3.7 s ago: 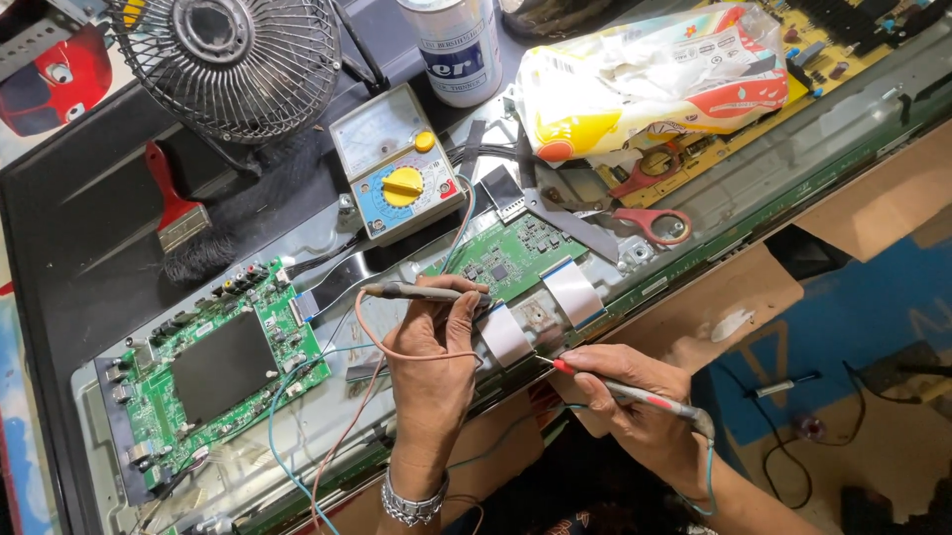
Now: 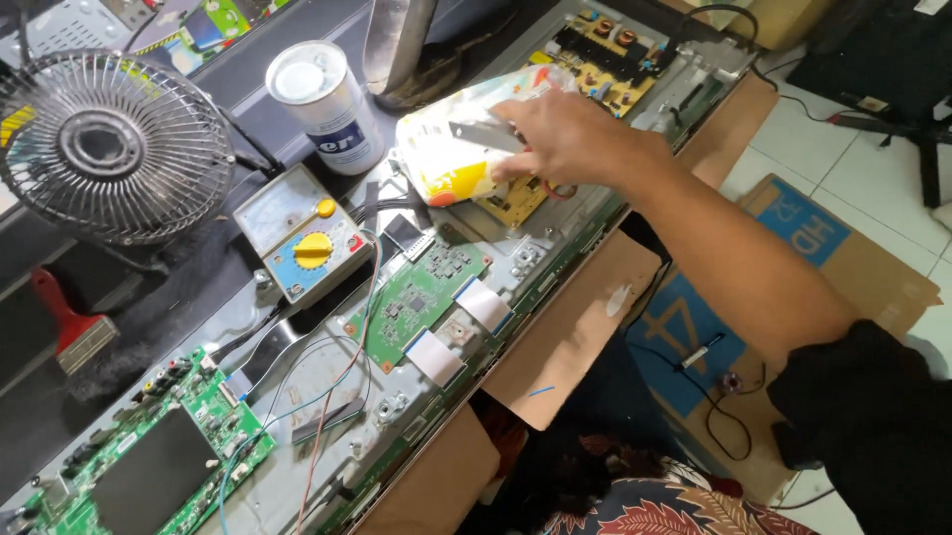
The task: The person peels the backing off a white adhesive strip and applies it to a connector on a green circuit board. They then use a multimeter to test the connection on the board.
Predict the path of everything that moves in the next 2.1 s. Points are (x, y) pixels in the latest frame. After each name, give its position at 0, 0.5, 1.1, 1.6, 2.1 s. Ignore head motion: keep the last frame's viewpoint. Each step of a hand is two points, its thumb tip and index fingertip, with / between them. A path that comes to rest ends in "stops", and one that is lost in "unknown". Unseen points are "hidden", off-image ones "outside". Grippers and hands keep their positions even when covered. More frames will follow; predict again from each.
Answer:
red-handled scissors: (509, 143) (518, 126) (466, 488) outside outside
white and yellow plastic tissue pack: (473, 141) (471, 127) (409, 440) (400, 459) outside
right hand: (493, 179)/(502, 122) (506, 154)/(524, 154) (472, 513)/(469, 459) (477, 523)/(477, 476) outside

